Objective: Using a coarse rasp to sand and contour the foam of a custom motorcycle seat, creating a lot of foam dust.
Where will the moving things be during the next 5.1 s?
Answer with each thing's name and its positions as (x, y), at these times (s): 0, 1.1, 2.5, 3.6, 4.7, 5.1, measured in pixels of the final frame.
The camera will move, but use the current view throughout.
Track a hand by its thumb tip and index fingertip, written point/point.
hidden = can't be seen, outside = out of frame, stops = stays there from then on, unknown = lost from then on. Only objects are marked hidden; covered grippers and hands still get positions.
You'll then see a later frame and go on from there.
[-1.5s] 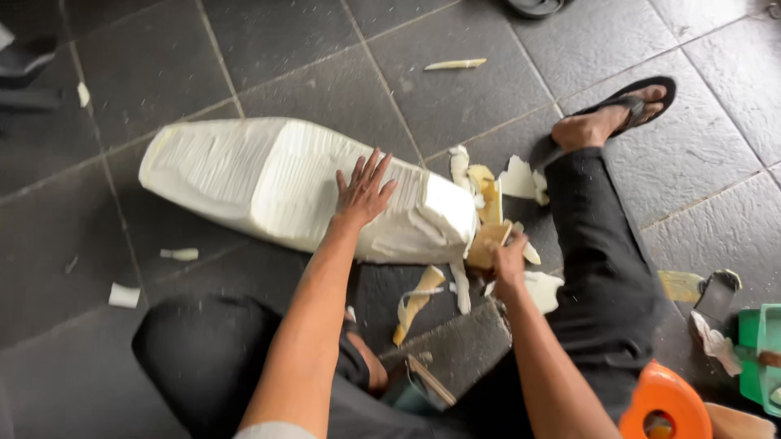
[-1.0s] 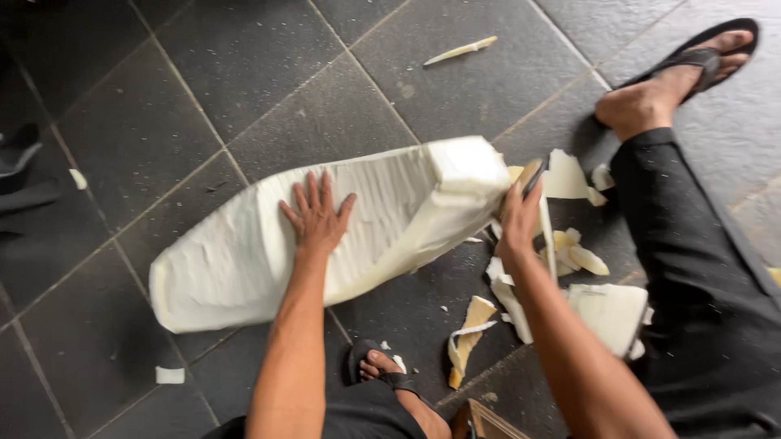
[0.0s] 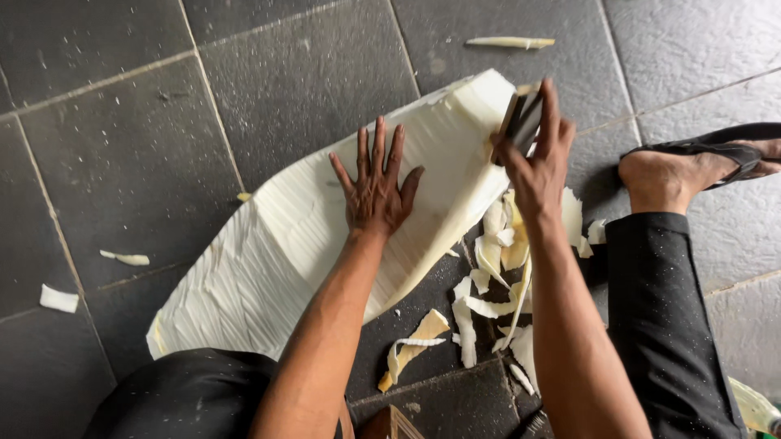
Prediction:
dark hand rasp block: (517, 122) (524, 104) (501, 133) (490, 159) (443, 236) (433, 271)
left hand: (420, 176)/(400, 134) (420, 177)/(402, 135) (417, 168)/(398, 127) (420, 164)/(403, 121) (420, 160)/(399, 117) (419, 166)/(399, 125)
right hand: (499, 146)/(556, 91) (503, 130)/(556, 74) (492, 153)/(523, 110) (482, 178)/(507, 139) (450, 253)/(452, 217) (426, 301)/(444, 255)

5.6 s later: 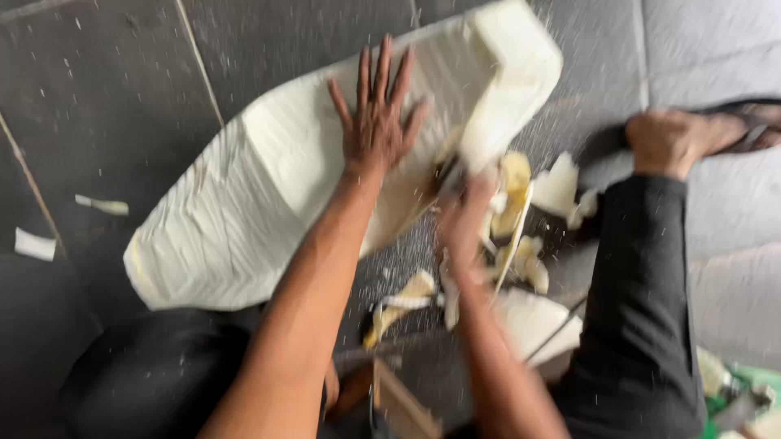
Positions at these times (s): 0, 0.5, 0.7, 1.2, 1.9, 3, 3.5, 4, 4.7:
white foam motorcycle seat: (342, 168) (339, 175) (341, 162) (343, 162) (339, 155) (340, 160) (356, 155) (374, 151) (379, 192)
dark hand rasp block: (448, 178) (476, 167) (433, 213) (490, 117) (404, 234) (521, 106) (492, 73) (598, 72) (519, 139)
left hand: (428, 109)/(411, 58) (425, 112)/(408, 62) (431, 107)/(412, 54) (430, 101)/(412, 52) (434, 99)/(416, 45) (430, 109)/(419, 54) (434, 99)/(424, 46) (432, 102)/(426, 51) (439, 144)/(426, 97)
right hand: (461, 205)/(465, 174) (476, 181)/(499, 152) (428, 233)/(444, 200) (473, 143)/(517, 93) (392, 253)/(413, 218) (512, 125)/(540, 87) (527, 107)/(552, 80) (574, 101)/(598, 60) (510, 140)/(533, 132)

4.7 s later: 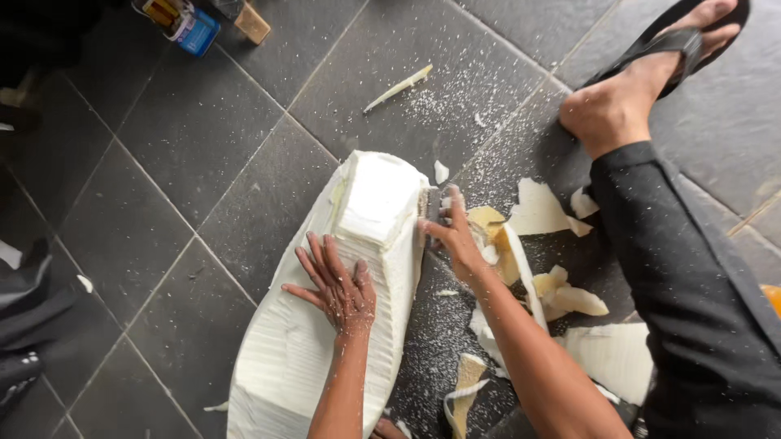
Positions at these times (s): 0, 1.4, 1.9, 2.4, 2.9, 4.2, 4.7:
white foam motorcycle seat: (330, 335) (309, 318) (312, 311) (305, 322) (297, 319) (301, 316) (293, 322)
dark hand rasp block: (436, 213) (395, 215) (382, 223) (403, 165) (401, 177) (348, 220) (328, 238)
left hand: (361, 267)/(328, 244) (308, 252)/(285, 226) (309, 248)/(286, 223) (308, 249)/(283, 224) (309, 247)/(284, 223) (313, 240)/(286, 218) (310, 240)/(281, 215)
right hand: (418, 226)/(452, 194) (402, 230)/(388, 205) (380, 207)/(389, 225) (394, 190)/(417, 153) (388, 202)/(411, 169) (348, 244)/(361, 202) (330, 270)/(341, 221)

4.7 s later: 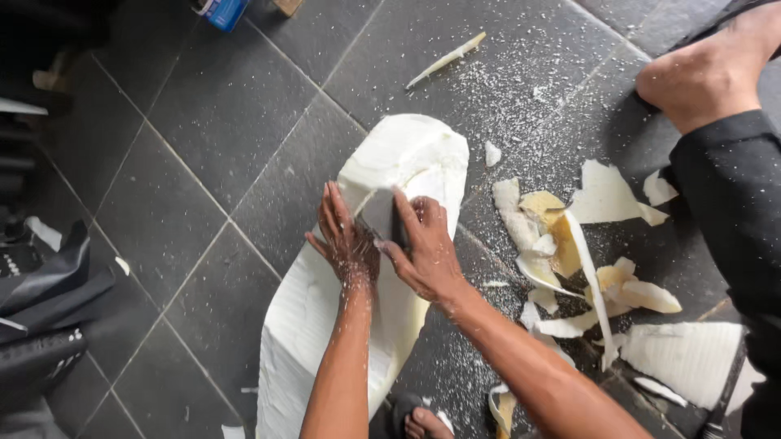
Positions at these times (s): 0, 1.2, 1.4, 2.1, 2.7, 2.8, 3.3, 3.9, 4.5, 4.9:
white foam motorcycle seat: (344, 305) (352, 290) (355, 290) (354, 290) (353, 292) (350, 292) (345, 296) (345, 288) (348, 280) (352, 284)
dark hand rasp block: (382, 217) (441, 182) (443, 242) (454, 248) (432, 301) (445, 212) (427, 321) (427, 308) (435, 287) (451, 260)
right hand: (383, 252)/(396, 198) (440, 203)/(453, 167) (435, 267)/(453, 225) (438, 265)/(460, 232) (423, 328)/(444, 282) (436, 225)/(454, 190) (418, 349)/(441, 302) (409, 323)/(439, 290) (426, 292)/(454, 264) (440, 276)/(452, 264)

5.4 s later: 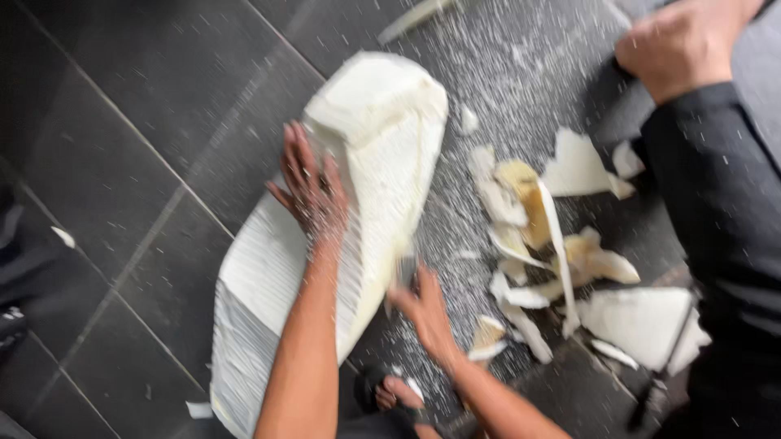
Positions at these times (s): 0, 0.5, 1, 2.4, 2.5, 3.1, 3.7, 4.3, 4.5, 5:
white foam motorcycle seat: (315, 250) (317, 246) (306, 251) (296, 276) (292, 278) (316, 284) (316, 284) (307, 289) (301, 293) (296, 315)
dark hand rasp block: (406, 278) (431, 146) (401, 251) (390, 207) (385, 224) (457, 159) (421, 154) (371, 191) (424, 148) (418, 242)
left hand: (329, 162)/(297, 135) (327, 157)/(292, 131) (326, 156)/(294, 129) (344, 154)/(301, 133) (337, 155)/(297, 130) (310, 223)/(286, 191) (314, 227)/(291, 194) (316, 225)/(289, 194) (312, 225)/(286, 194) (318, 234)/(293, 211)
right hand: (391, 294)/(411, 263) (412, 163)/(448, 132) (383, 269)/(404, 234) (408, 225)/(407, 214) (387, 232)/(395, 192) (436, 187)/(467, 153) (408, 182)/(436, 156) (358, 221)/(385, 186) (405, 177)/(445, 144) (417, 246)/(423, 240)

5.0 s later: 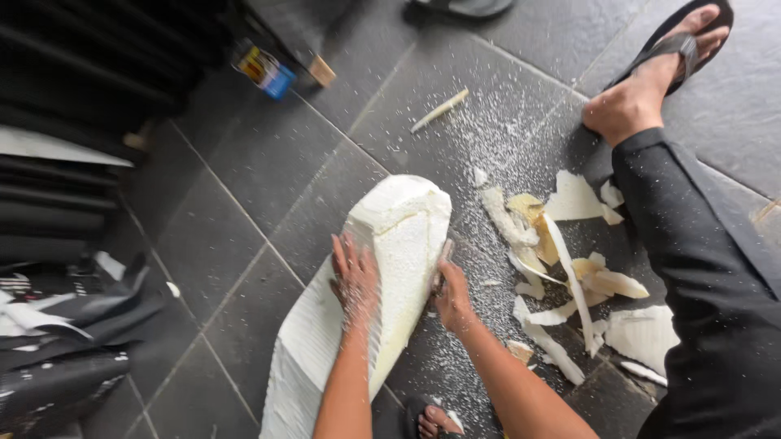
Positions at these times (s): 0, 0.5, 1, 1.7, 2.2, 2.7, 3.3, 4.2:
white foam motorcycle seat: (348, 323) (325, 360) (308, 362) (316, 336) (316, 339) (322, 340) (329, 337) (338, 330)
dark hand rasp block: (442, 265) (417, 334) (520, 234) (493, 194) (430, 211) (510, 196) (486, 209) (510, 198)
left hand: (366, 259)/(348, 243) (376, 371)/(363, 322) (388, 351)/(377, 298) (379, 341)/(379, 287) (365, 312)/(375, 284) (386, 334)/(382, 280) (393, 331)/(386, 278) (397, 336)/(385, 277)
right hand: (439, 263)/(447, 268) (427, 315)/(416, 328) (509, 277)/(529, 223) (512, 223)/(496, 186) (443, 241)/(423, 197) (522, 230)/(516, 186) (502, 241)/(487, 198) (507, 224)/(513, 185)

